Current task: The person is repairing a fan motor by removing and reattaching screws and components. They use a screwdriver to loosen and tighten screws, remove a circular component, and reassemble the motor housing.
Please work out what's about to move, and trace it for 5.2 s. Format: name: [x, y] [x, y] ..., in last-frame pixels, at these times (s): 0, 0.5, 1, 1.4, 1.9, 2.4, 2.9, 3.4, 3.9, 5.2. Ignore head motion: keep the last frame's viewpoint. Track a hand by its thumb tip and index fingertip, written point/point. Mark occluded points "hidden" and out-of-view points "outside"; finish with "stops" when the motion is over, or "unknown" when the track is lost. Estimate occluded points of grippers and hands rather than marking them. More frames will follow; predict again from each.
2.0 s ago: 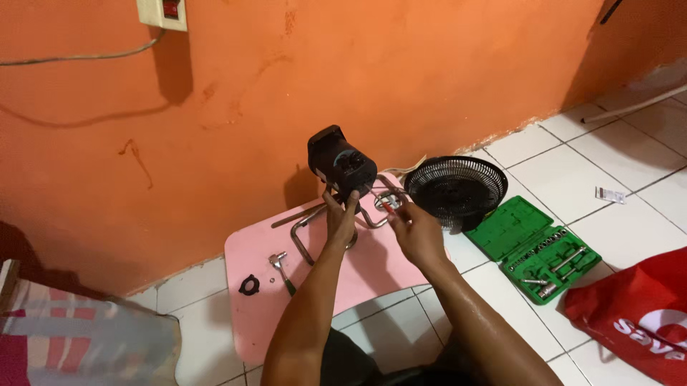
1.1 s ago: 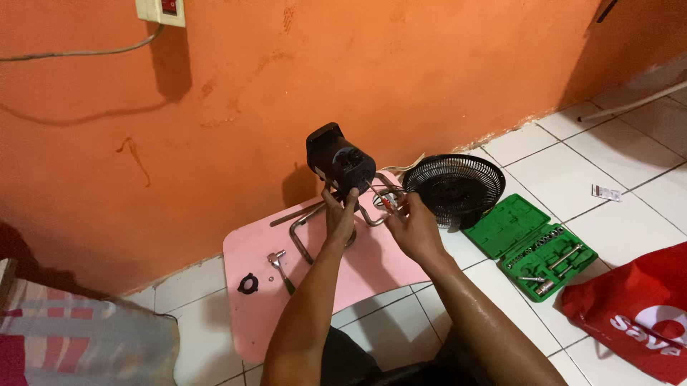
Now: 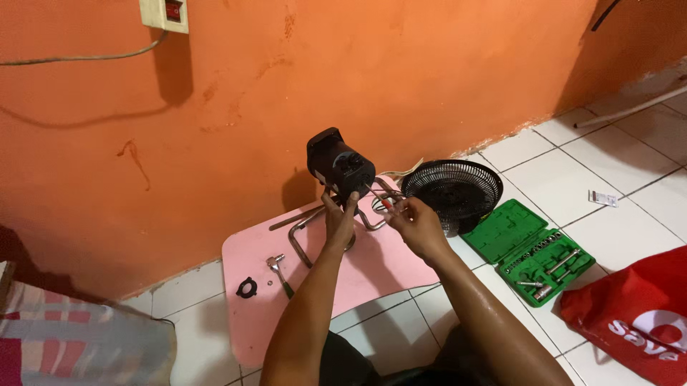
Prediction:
red-handled screwdriver: [386, 205] [387, 205] [386, 202] [388, 204] [387, 209] [321, 269] [317, 287] stops
left hand: [357, 192]/[328, 184] [357, 192]/[329, 186] [351, 201]/[330, 207] [360, 189]/[368, 189] [356, 197]/[358, 196] [302, 277]/[302, 282] [301, 289]/[295, 294] [323, 213]/[303, 210] [342, 162]/[322, 173] [343, 160]/[313, 166]
right hand: [388, 213]/[394, 213] [390, 214]/[394, 209] [392, 210]/[397, 210] [391, 210]/[396, 204] [390, 216]/[397, 210] [330, 272]/[329, 267] [321, 268]/[315, 262] [361, 160]/[361, 157] [358, 167]/[356, 162] [348, 200]/[363, 159]

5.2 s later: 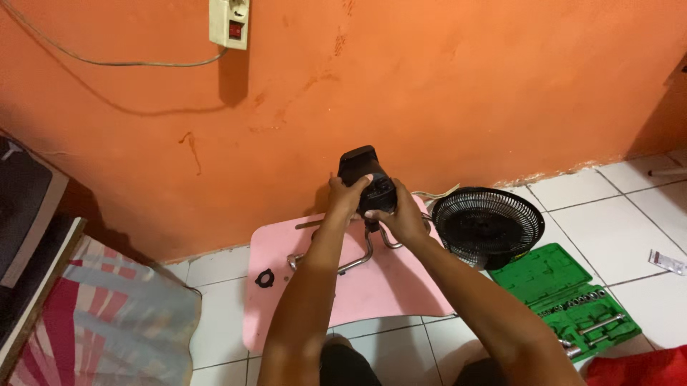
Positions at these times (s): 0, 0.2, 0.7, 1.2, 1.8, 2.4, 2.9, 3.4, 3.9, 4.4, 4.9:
black fan motor on metal stand: [369, 184] [370, 184] [369, 186] [369, 189] [369, 187] [364, 179] [356, 166] [354, 157] [354, 151] stops
left hand: [371, 175]/[344, 174] [369, 175]/[342, 175] [374, 177]/[368, 176] [373, 179]/[368, 182] [370, 188]/[366, 168] [362, 167]/[355, 154] [360, 148]/[344, 137] [355, 135]/[339, 128] [371, 171]/[342, 121] [369, 171]/[348, 126] [371, 170]/[349, 123]
right hand: [367, 213]/[390, 177] [367, 213]/[391, 178] [360, 217]/[394, 178] [358, 218]/[393, 179] [388, 213]/[397, 177] [384, 184]/[384, 173] [375, 162]/[375, 162] [357, 211]/[371, 189] [356, 219]/[365, 194] [358, 222]/[370, 199] [358, 224]/[371, 200]

